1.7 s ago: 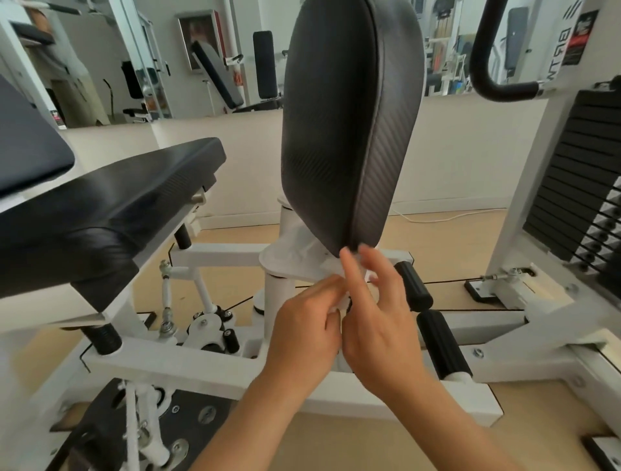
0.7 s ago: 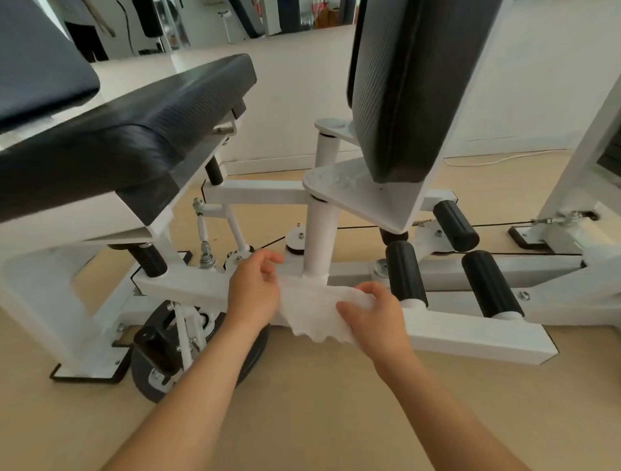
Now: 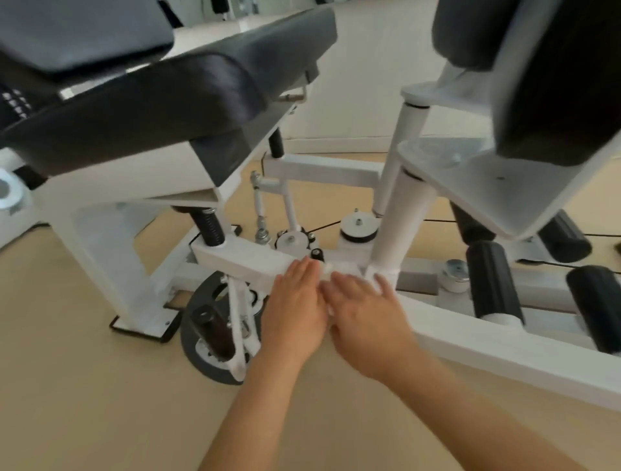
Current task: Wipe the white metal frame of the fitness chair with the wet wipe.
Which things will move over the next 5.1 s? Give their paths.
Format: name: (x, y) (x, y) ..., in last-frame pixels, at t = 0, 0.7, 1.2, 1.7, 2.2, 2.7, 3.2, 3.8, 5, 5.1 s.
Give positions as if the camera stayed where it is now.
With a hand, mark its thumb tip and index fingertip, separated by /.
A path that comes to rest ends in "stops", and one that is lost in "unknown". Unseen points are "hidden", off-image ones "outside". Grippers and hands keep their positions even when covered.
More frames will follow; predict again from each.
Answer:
white wet wipe: (325, 275) (232, 252) (260, 238) (269, 278) (367, 278) (494, 315) outside outside (428, 149) (442, 156)
black leg support pad: (561, 78) (561, 78) (561, 78) (561, 78) (561, 78) (561, 78) (561, 78) (561, 78) outside outside
left hand: (320, 280)/(314, 248) (152, 282)/(184, 268) (243, 285)/(270, 241) (270, 275)/(283, 246) (288, 303)/(298, 300) (434, 359)/(446, 314) (527, 383)/(561, 351) (499, 363)/(512, 333) (422, 140)/(415, 110) (427, 152)/(449, 116)
right hand: (335, 316)/(328, 294) (237, 304)/(223, 270) (265, 277)/(263, 241) (279, 278)/(293, 247) (351, 307)/(372, 270) (483, 365)/(488, 320) outside outside (538, 198)/(501, 113) (547, 188)/(510, 119)

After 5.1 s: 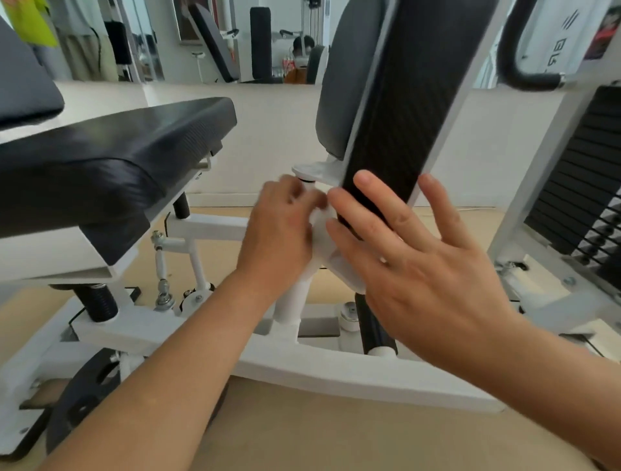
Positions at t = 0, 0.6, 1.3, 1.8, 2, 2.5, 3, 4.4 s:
white wet wipe: (320, 228) (324, 206) (306, 195) (340, 207) (300, 206) (299, 208) (313, 209) (341, 216)
black leg support pad: (422, 97) (397, 87) (372, 89) (361, 85) (364, 88) (395, 97) (389, 101) (401, 106)
left hand: (310, 225)/(321, 201) (323, 214)/(315, 213) (322, 221)/(316, 220) (363, 244)/(356, 214) (302, 254)/(299, 223) (314, 244)/(306, 224) (323, 248)/(328, 228) (370, 254)/(369, 219)
right hand: (374, 259)/(350, 213) (406, 224)/(385, 184) (399, 215)/(372, 174) (399, 208)/(369, 173) (400, 206)/(369, 167) (411, 189)/(378, 169) (413, 199)/(379, 176) (407, 214)/(380, 197)

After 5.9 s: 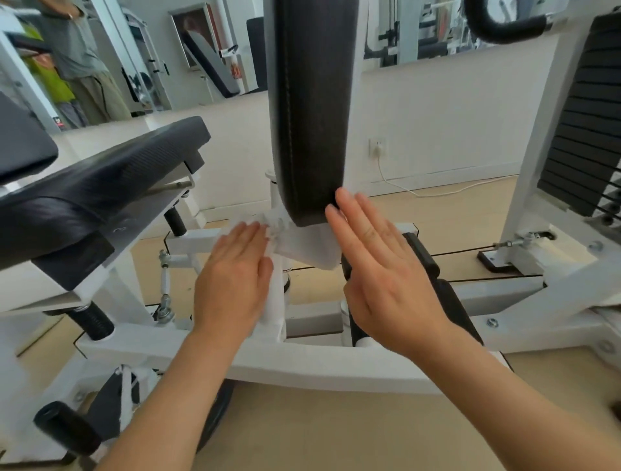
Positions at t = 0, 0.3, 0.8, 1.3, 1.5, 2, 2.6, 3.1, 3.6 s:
white wet wipe: (254, 223) (313, 284) (359, 358) (349, 355) (465, 357) (456, 349) (425, 351) (489, 339) (489, 342)
black leg support pad: (312, 102) (282, 177) (282, 177) (282, 177) (282, 177) (282, 177) (282, 177) hidden hidden
left hand: (262, 258)/(259, 229) (313, 288)/(311, 262) (393, 409)/(394, 383) (383, 399)/(382, 375) (482, 404)/(503, 372) (467, 387)/(473, 353) (451, 384)/(451, 374) (505, 356)/(508, 355) (495, 341)/(494, 340)
right hand: (362, 267)/(336, 202) (364, 303)/(351, 250) (384, 366)/(367, 333) (412, 412)/(401, 361) (497, 415)/(505, 364) (482, 368)/(462, 349) (449, 349)/(438, 347) (494, 337)/(480, 334) (488, 350)/(481, 341)

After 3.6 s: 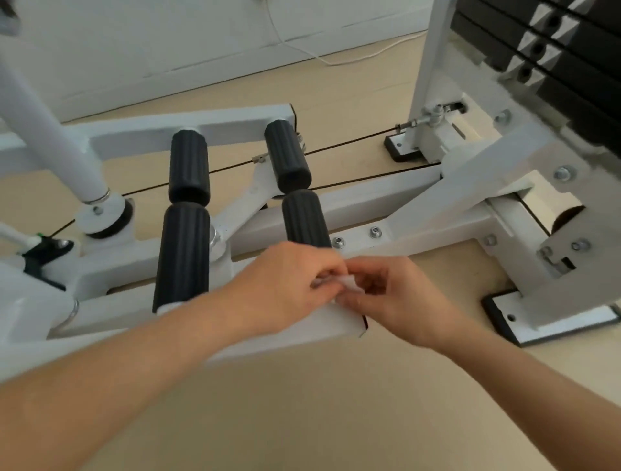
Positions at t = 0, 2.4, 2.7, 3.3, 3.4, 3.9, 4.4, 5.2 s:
white wet wipe: (340, 284) (378, 220) (422, 198) (418, 205) (364, 211) (290, 195) (317, 241) (216, 311)
right hand: (337, 295)/(327, 286) (380, 254)/(367, 216) (443, 221)/(422, 189) (438, 201)/(422, 187) (392, 217)/(368, 196) (295, 239)/(293, 242) (330, 271)/(314, 247) (181, 286)/(184, 292)

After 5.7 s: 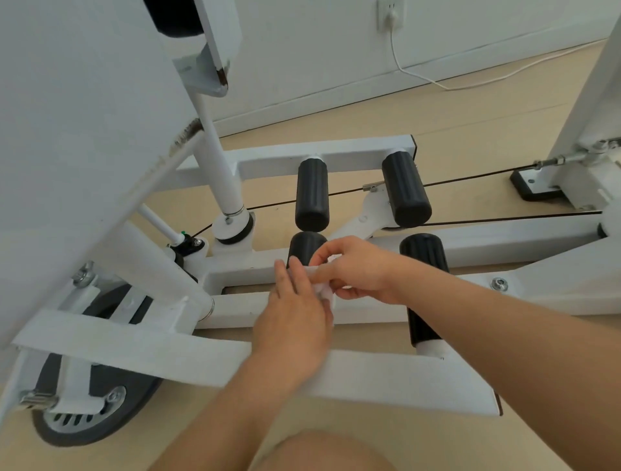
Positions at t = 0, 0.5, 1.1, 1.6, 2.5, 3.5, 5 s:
white wet wipe: (318, 285) (311, 322) (386, 366) (499, 399) (545, 251) (592, 234) hidden
left hand: (325, 292)/(291, 255) (333, 370)/(341, 332) (377, 398)/(396, 369) (504, 403)/(532, 367) (557, 250)/(531, 246) (603, 297)/outside (579, 303)/(589, 309)
right hand: (306, 276)/(309, 273) (357, 243)/(346, 247) (481, 399)/(469, 369) (521, 412)/(489, 354) outside/(609, 341) outside (606, 298)/(597, 293)

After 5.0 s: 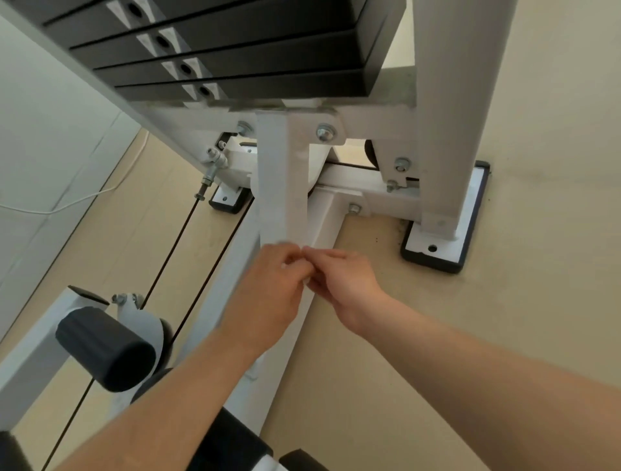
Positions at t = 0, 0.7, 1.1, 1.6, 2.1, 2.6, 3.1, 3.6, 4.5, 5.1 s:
white wet wipe: hidden (306, 259) (325, 249) (339, 211) (347, 225) (318, 288) (294, 328) (284, 327) (308, 322) (271, 336)
left hand: (299, 277)/(309, 271) (301, 270)/(304, 262) (294, 273)/(290, 268) (280, 287)/(252, 242) (282, 285)/(250, 235) (260, 323)/(264, 304) (259, 325)/(265, 311) (266, 298)/(268, 305) (279, 312)/(282, 304) (241, 294)/(248, 292)
right hand: (306, 254)/(300, 257) (310, 266)/(305, 244) (308, 275)/(306, 265) (313, 245)/(336, 219) (324, 257)/(341, 232) (289, 327)/(302, 294) (261, 370)/(278, 319) (282, 326)/(275, 311) (292, 322)/(304, 324) (301, 360)/(339, 364)

